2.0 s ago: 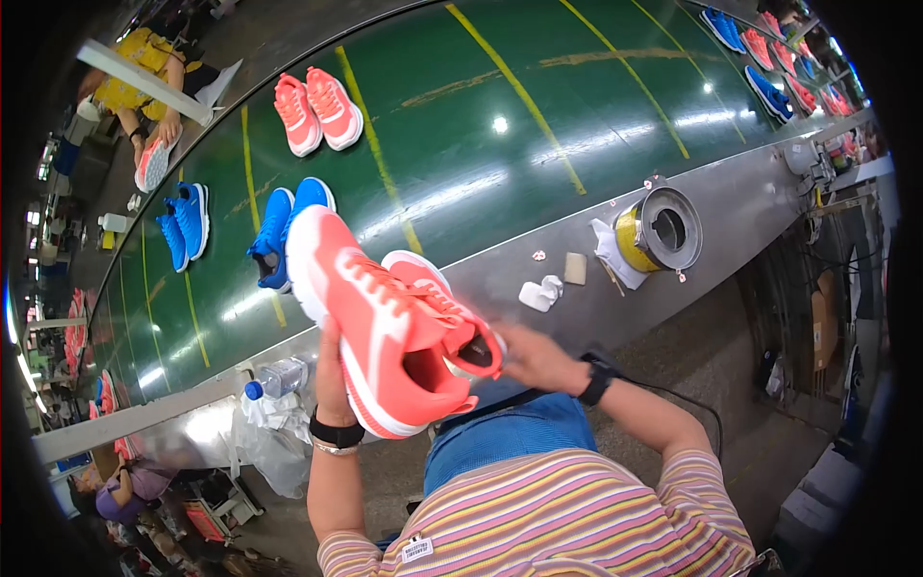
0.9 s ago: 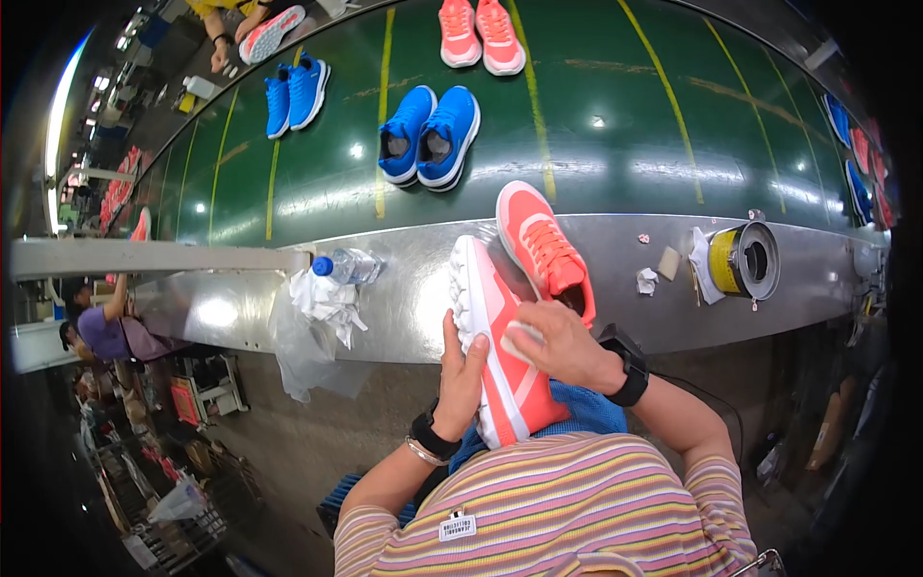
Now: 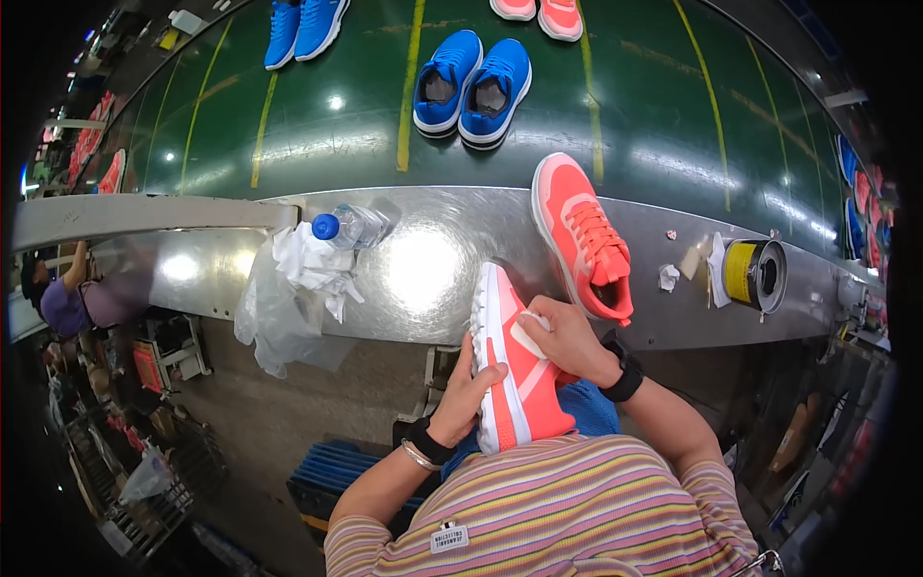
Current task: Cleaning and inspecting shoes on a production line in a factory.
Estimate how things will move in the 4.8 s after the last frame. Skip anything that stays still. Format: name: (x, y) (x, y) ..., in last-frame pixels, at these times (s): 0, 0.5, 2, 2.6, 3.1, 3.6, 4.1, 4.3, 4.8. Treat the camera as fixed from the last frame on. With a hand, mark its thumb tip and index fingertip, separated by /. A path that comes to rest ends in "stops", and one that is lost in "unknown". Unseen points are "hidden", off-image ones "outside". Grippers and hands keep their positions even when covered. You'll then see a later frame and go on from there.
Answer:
coral pink sneaker: (515, 364) (516, 367) (514, 368) (495, 358) (503, 360) (508, 367) (504, 367) (503, 366) (501, 352)
white cleaning pad: (529, 335) (534, 345) (529, 353) (528, 322) (554, 391) (547, 375) (556, 404) (548, 393) (559, 373)
left hand: (501, 367)/(480, 333) (500, 374)/(480, 338) (500, 381)/(475, 349) (480, 376)/(464, 335) (480, 373)/(467, 332) (482, 377)/(481, 345) (479, 380)/(476, 344) stops
right hand: (523, 317)/(531, 320) (524, 326)/(531, 331) (521, 337)/(528, 341) (525, 312)/(526, 318) (544, 374)/(546, 380) (543, 361)/(544, 361) (543, 389)/(544, 390) (539, 377)/(540, 377) (558, 366)/(559, 362)

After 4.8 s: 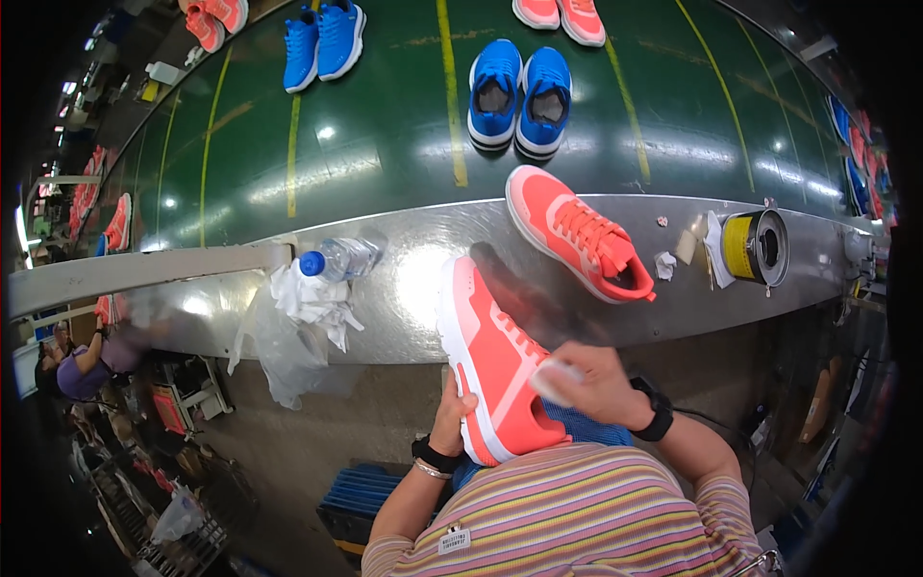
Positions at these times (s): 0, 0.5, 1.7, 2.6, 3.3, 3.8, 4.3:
coral pink sneaker: (496, 365) (486, 321) (522, 240) (777, 138) (787, 135) stops
coral pink sneaker: (578, 235) (578, 235) (644, 184) (829, 234) (784, 143) (813, 154) (813, 154)
white cleaning pad: (554, 381) (640, 343) (639, 288) stops
blue sneaker: (493, 94) (493, 94) (493, 94) (493, 94) (493, 94) (528, 97) (479, 251)
blue sneaker: (544, 101) (544, 101) (544, 101) (544, 101) (544, 101) (573, 113) (533, 268)
white cloth scrap: hidden hidden hidden hidden hidden (847, 239) (660, 301)
left hand: (471, 395)/(471, 352) (456, 350)/(484, 324) (477, 250)/(501, 239) (762, 126)/(763, 129) (651, 44)/(633, 33) (573, 167)/(561, 145) (517, 346)/(512, 322)
right hand: (552, 374)/(553, 369) (637, 332)/(641, 329) (692, 225)/(687, 225) (818, 267)/(815, 263) (773, 157)/(773, 162) (843, 230)/(836, 213) (660, 296)/(660, 288)

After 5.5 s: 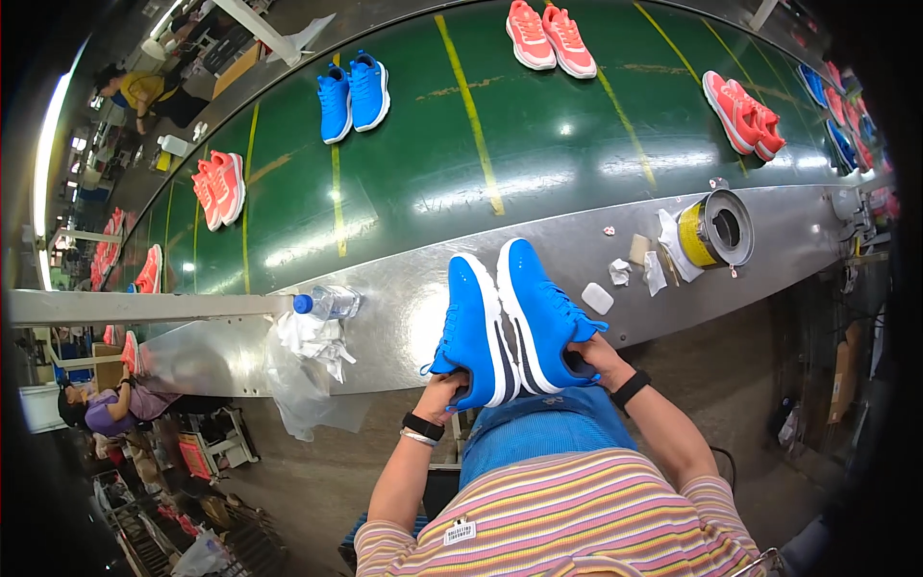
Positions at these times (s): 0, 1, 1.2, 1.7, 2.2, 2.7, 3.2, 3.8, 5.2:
blue sneaker: (473, 332) (448, 311) stops
blue sneaker: (545, 317) (535, 322) (523, 319) (506, 333) (516, 331) (520, 343) (546, 331) (557, 367) (554, 377)
small crumpled white wipe: (620, 271) (620, 271) (620, 271) (609, 268) (740, 240) (722, 232) (722, 240) (544, 322) (550, 314)
left hand: (465, 379)/(469, 359) (420, 359)/(389, 325) (515, 354)/(512, 335) (508, 354)/(509, 350) (522, 343)/(523, 337) (531, 358)/(529, 350) (557, 357)/(539, 342) (561, 380)/(543, 357) (553, 399)/(533, 370)
right hand: (564, 348)/(555, 332) (551, 341)/(541, 326) (547, 346)/(535, 326) (613, 276)/(614, 270) (737, 239)/(737, 233) (728, 232)/(729, 231) (728, 245)/(727, 233) (543, 318)/(545, 313) (546, 323)/(547, 316)

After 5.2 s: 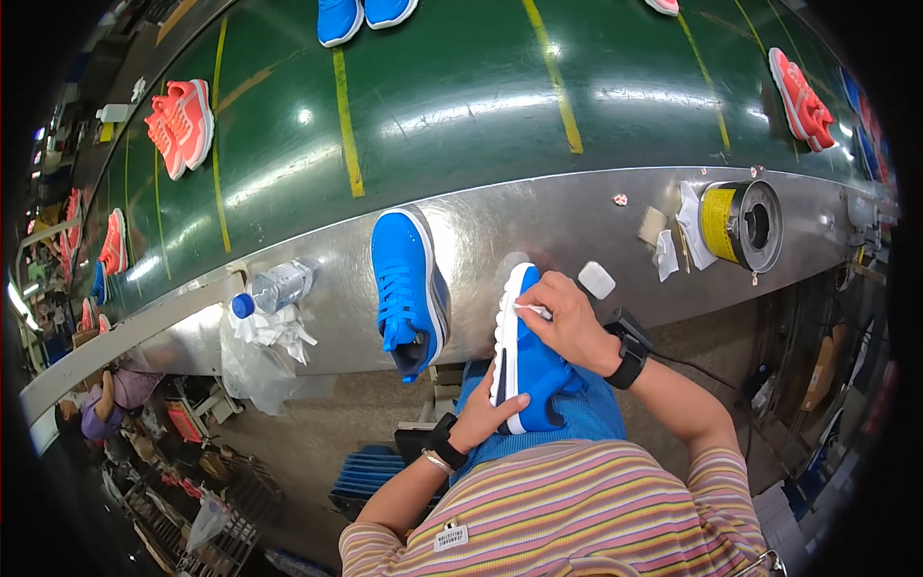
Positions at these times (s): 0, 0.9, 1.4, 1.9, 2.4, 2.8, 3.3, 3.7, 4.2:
small crumpled white wipe: (531, 310) (534, 280) (534, 310) (538, 309) (545, 273) (543, 300) (544, 300) (546, 309) (545, 298)
left hand: (528, 398)/(507, 352) (553, 399)/(504, 352) (553, 400)/(504, 352) (551, 399)/(503, 355) (550, 396)/(504, 356) (553, 398)/(508, 357) (555, 398)/(508, 356) (552, 397)/(507, 355) (541, 391)/(509, 350)
right hand: (525, 315)/(527, 305) (537, 294)/(544, 294) (538, 310)/(544, 309) (540, 305)/(545, 306) (549, 292)/(553, 293) (550, 302)/(551, 299) (551, 305)/(551, 299) (556, 303)/(557, 299) (547, 311)/(548, 309)

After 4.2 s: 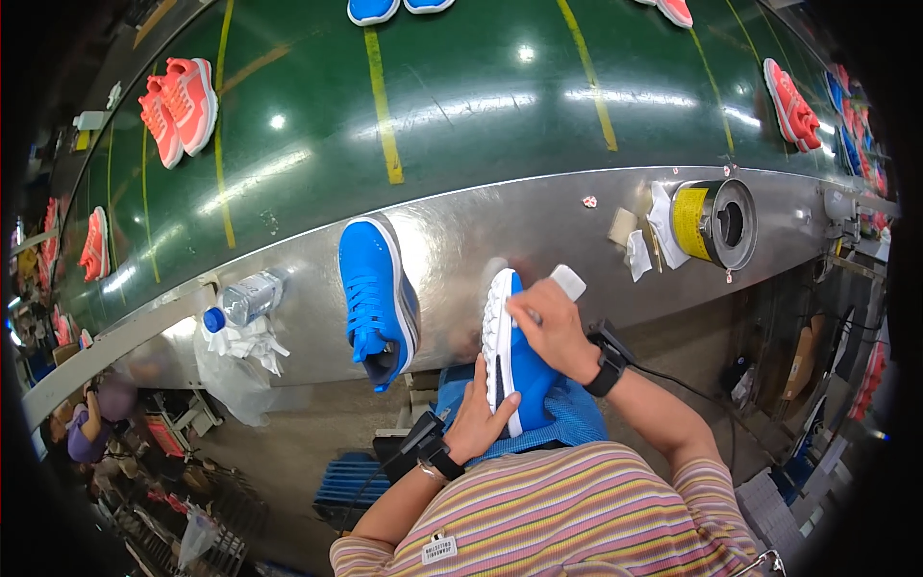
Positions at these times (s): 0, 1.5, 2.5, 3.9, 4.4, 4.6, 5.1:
blue sneaker: (376, 301) (376, 301) (374, 300) (366, 277) (370, 277) (372, 290) (387, 304)
blue sneaker: (516, 353) (458, 296) (465, 301) stops
small crumpled white wipe: (512, 304) (462, 240) (522, 309) (403, 305) (450, 349) (491, 296) (455, 293)
left hand: (514, 396)/(480, 356) (454, 348)/(430, 305) (373, 350)/(375, 334) (355, 307)/(379, 290) (383, 337)/(317, 310) (385, 350)/(320, 325) (398, 364)/(339, 338)
right hand: (515, 317)/(516, 315) (470, 239)/(475, 240) (527, 308)/(524, 299) (416, 323)/(415, 310) (460, 354)/(458, 346) (500, 296)/(500, 286) (463, 295)/(462, 285)

